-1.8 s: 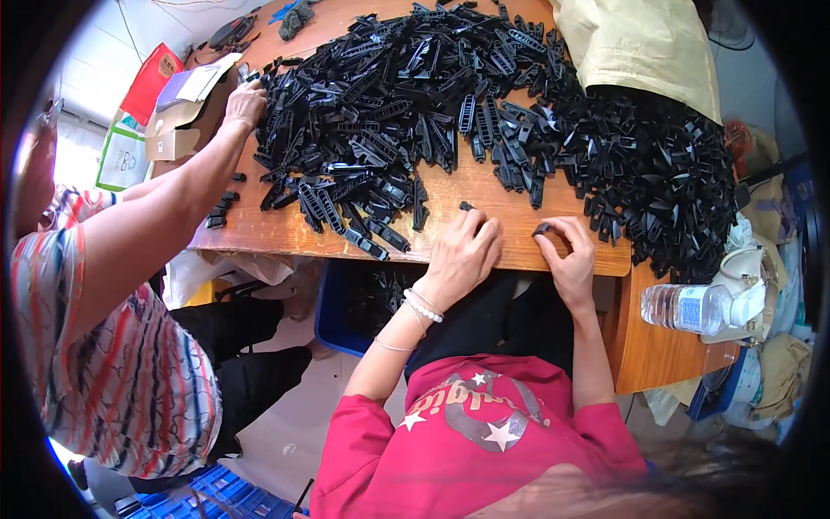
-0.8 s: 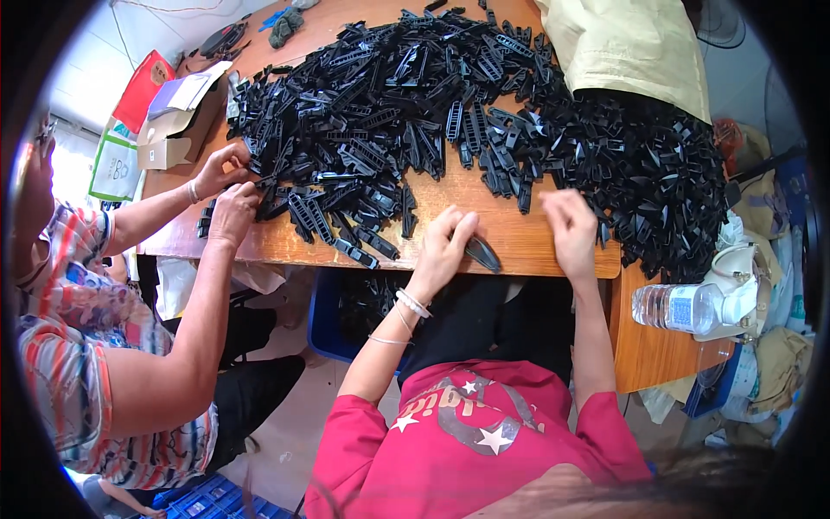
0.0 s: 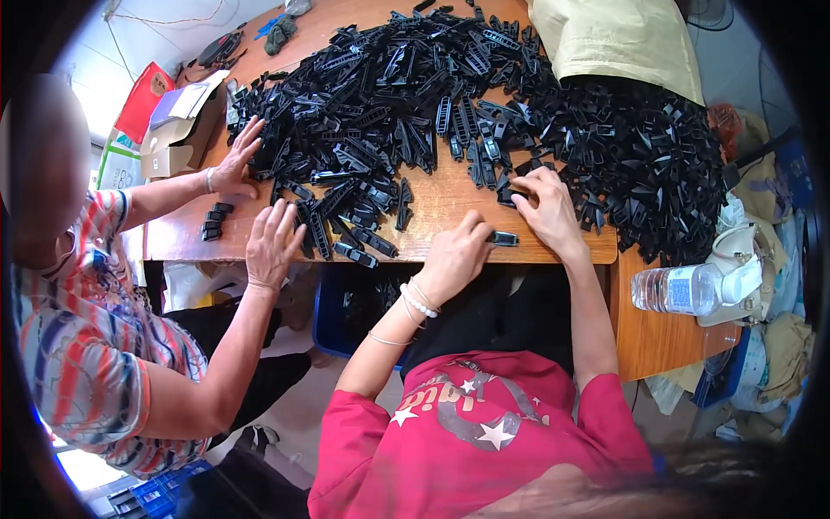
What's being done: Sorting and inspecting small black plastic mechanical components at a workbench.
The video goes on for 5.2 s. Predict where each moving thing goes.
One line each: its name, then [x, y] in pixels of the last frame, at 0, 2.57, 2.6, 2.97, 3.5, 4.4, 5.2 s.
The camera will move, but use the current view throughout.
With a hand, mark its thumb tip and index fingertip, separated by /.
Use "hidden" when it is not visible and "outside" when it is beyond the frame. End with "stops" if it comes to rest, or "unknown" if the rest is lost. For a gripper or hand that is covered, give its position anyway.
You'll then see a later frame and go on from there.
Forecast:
small black plastic clip: hidden [485, 234] [484, 234] [469, 237] hidden hidden hidden
long black plastic base: hidden hidden hidden hidden [472, 166] [503, 217] [490, 220]
small black plastic clip: hidden hidden hidden hidden [512, 192] [537, 210] [498, 220]
left hand: [490, 248]/[492, 230] [448, 247]/[449, 234] [449, 247]/[449, 233] [450, 243]/[451, 230] [461, 168]/[463, 156] [492, 204]/[489, 201] [477, 230]/[475, 222]
right hand: [520, 196]/[519, 182] [496, 242]/[490, 222] [495, 242]/[489, 223] [480, 243]/[475, 227] [513, 195]/[513, 181] [535, 219]/[541, 204] [502, 234]/[502, 217]

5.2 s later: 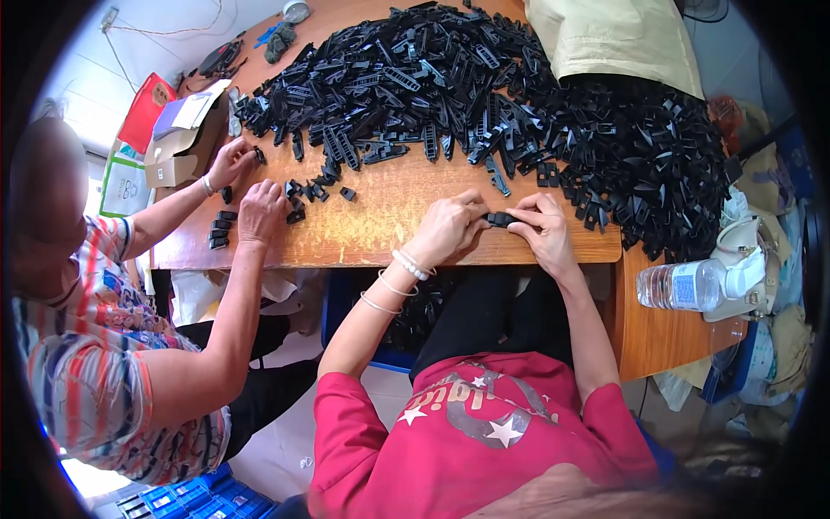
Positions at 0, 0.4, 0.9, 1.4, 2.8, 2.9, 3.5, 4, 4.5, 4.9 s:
pile of long black plastic parts: [399, 82] [399, 82] [399, 93] [396, 86] [405, 102] stops
small black plastic clip: hidden hidden hidden hidden [562, 234] [569, 229] [557, 237] [547, 231] [522, 260] [527, 239]
left hand: [485, 229]/[483, 222] [409, 282]/[400, 271] [514, 222]/[521, 169] [509, 224]/[519, 173] [489, 248]/[489, 236] [498, 249]/[497, 235] [496, 246]/[496, 229] [496, 247]/[494, 229] [517, 260]/[512, 251] [498, 245]/[495, 228]
right hand: [510, 233]/[509, 216] [535, 143]/[531, 131] [496, 11]/[505, 9] [477, 50]/[480, 38] [556, 233]/[552, 208] [558, 233]/[561, 203] [563, 239]/[564, 228] [553, 242]/[563, 214] [527, 273]/[528, 252] [538, 250]/[539, 232]

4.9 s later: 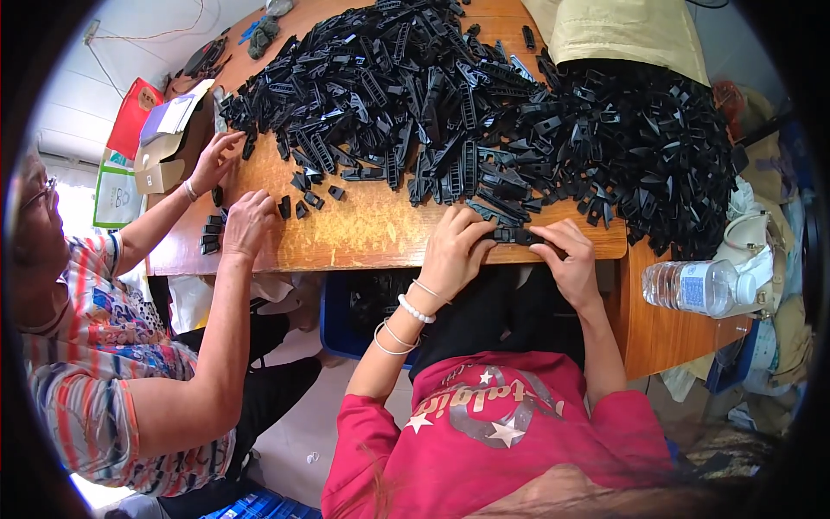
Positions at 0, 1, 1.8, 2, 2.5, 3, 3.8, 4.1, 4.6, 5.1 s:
long black plastic base: hidden [494, 214] [511, 223] [509, 222] [505, 238] [500, 242] hidden hidden hidden hidden
small black plastic clip: hidden [541, 208] [546, 225] [540, 219] [528, 230] [509, 242] hidden hidden hidden hidden
long black plastic base: hidden [508, 208] [508, 208] [508, 208] [508, 208] [508, 208] [499, 203] [490, 238] [488, 230] hidden
small black plastic clip: hidden hidden hidden hidden hidden hidden [561, 194] [547, 220] [506, 228] hidden
left hand: [493, 242]/[490, 225] [418, 285]/[416, 268] [492, 236]/[498, 212] [490, 235]/[498, 208] [487, 242]/[490, 225] [487, 246]/[492, 229] [529, 231]/[512, 221] [494, 253]/[486, 231] [476, 239]/[471, 227] [419, 297]/[412, 284]
right hand: [536, 247]/[537, 228] [547, 213]/[547, 198] [553, 235]/[556, 218] [546, 229]/[549, 213] [536, 241]/[534, 223] [522, 252]/[521, 234] [568, 198]/[560, 182] [546, 231]/[543, 206] [516, 240]/[512, 220] [549, 205]/[554, 198]

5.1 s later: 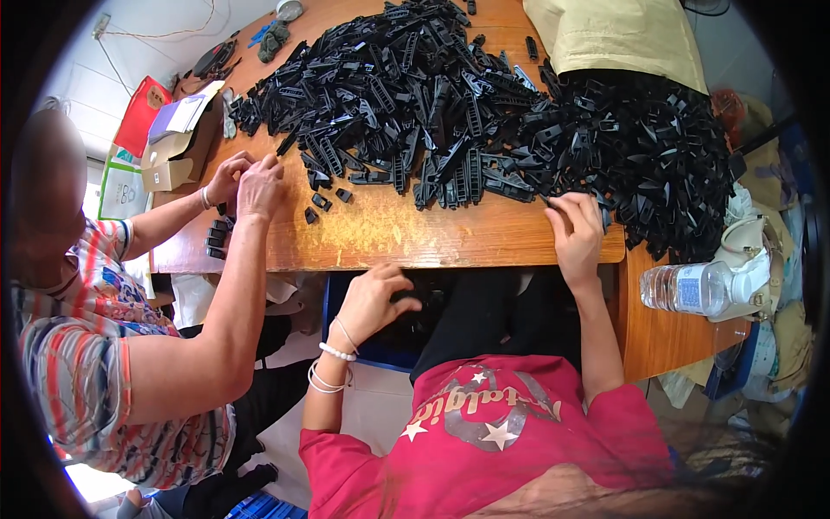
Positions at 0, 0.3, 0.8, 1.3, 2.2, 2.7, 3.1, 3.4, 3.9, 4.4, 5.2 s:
long black plastic base: [510, 189] [513, 193] [495, 241] [497, 250] hidden hidden hidden hidden hidden hidden hidden
small black plastic clip: [551, 204] [549, 218] [546, 232] [506, 248] hidden hidden hidden hidden hidden hidden hidden
long black plastic base: hidden hidden [513, 195] [513, 195] [509, 235] [481, 281] hidden hidden hidden hidden hidden
small black plastic clip: hidden hidden [539, 197] [539, 197] [530, 232] [488, 282] hidden hidden hidden hidden hidden
long black plastic base: hidden hidden hidden hidden hidden hidden hidden [491, 196] [498, 233] [487, 239] hidden
small black plastic clip: hidden hidden hidden hidden [523, 184] [523, 184] [521, 196] [540, 217] [516, 227] [496, 237] hidden
long black plastic base: hidden hidden hidden hidden hidden hidden hidden [492, 166] [492, 166] [492, 166] [515, 178]
left hand: [420, 299]/[413, 287] [517, 213]/[510, 192] [480, 250]/[481, 234] [489, 257]/[492, 240] [492, 244]/[494, 230] [468, 286]/[464, 272] [468, 207]/[483, 180] [483, 223]/[489, 200] [486, 243]/[487, 227] [487, 246]/[486, 232] [505, 194]/[505, 176]
right hand: [547, 211]/[552, 203] [542, 217]/[548, 214] [546, 245]/[548, 230] [517, 257]/[514, 239] [535, 243]/[537, 224] [520, 249]/[516, 236] [522, 204]/[526, 190] [538, 225]/[542, 209] [525, 235]/[520, 218] [509, 241]/[507, 227] [546, 191]/[550, 184]

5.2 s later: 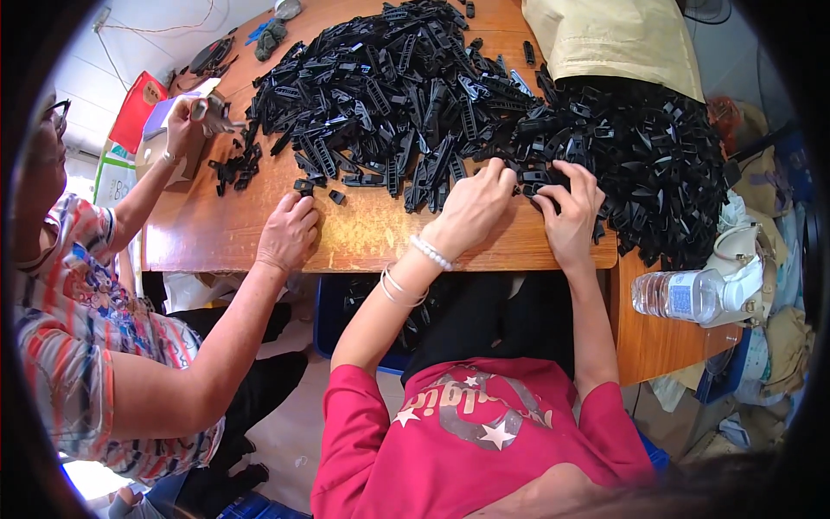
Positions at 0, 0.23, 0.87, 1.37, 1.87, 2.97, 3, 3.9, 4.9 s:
long black plastic base: [511, 183] [484, 223] [483, 246] [486, 248] hidden hidden hidden hidden hidden
small black plastic clip: [551, 178] [531, 191] [493, 245] [501, 247] hidden hidden hidden hidden hidden
long black plastic base: hidden hidden hidden hidden hidden [489, 246] [489, 248] [454, 241] hidden
small black plastic clip: hidden hidden hidden hidden [548, 207] [506, 241] [499, 246] [459, 242] hidden
long black plastic base: hidden hidden hidden hidden hidden [461, 180] [461, 180] [461, 180] [479, 241]
small black plastic clip: hidden hidden hidden hidden hidden [525, 194] [525, 194] [522, 192] [504, 235]
left hand: [501, 199]/[502, 181] [490, 234]/[482, 211] [471, 254]/[472, 239] [471, 255]/[475, 241] [407, 306]/[399, 290] [475, 252]/[474, 238] [476, 252]/[476, 238] [434, 213]/[447, 230] [469, 246]/[470, 233]
right hand: [541, 197]/[546, 190] [530, 204]/[534, 187] [502, 252]/[499, 239] [505, 258]/[501, 237] [548, 212]/[551, 203] [514, 254]/[512, 236] [512, 254]/[510, 236] [523, 215]/[524, 202] [510, 245]/[509, 227]

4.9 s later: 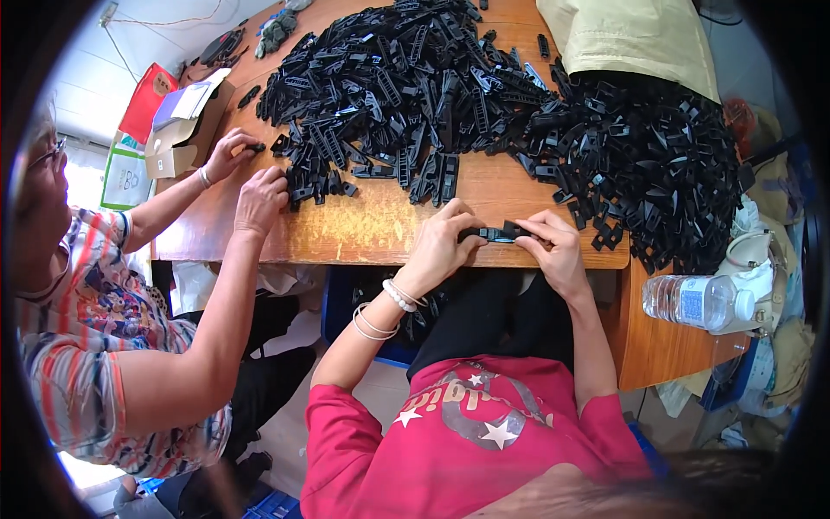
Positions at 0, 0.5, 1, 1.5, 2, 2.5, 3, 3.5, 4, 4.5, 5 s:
long black plastic base: [489, 235] [465, 279] hidden hidden hidden hidden hidden hidden hidden hidden hidden
small black plastic clip: [515, 230] [470, 280] hidden hidden hidden hidden hidden hidden hidden hidden hidden
long black plastic base: [449, 178] [449, 178] [448, 171] [494, 228] [497, 229] [498, 229] [510, 243] [503, 246] [479, 226] [412, 312] [310, 496]
small black plastic clip: hidden hidden [542, 197] [522, 227] [507, 229] [506, 229] [517, 240] [511, 245] [486, 224] hidden hidden
left hand: [479, 240]/[480, 226] [449, 285]/[452, 268] [452, 200]/[452, 178] [476, 232]/[478, 213] [482, 234]/[486, 218] [484, 235]/[487, 219] [482, 259]/[485, 246] [482, 255]/[485, 239] [461, 230]/[460, 229] [405, 283]/[404, 279] [291, 487]/[289, 476]
right hand: [521, 241]/[520, 222] [519, 246]/[513, 233] [543, 204]/[544, 198] [526, 238]/[529, 222] [513, 238]/[513, 222] [516, 238]/[515, 221] [510, 251]/[515, 229] [516, 251]/[521, 228] [526, 217]/[526, 197] [426, 158]/[409, 130] [331, 492]/[254, 476]

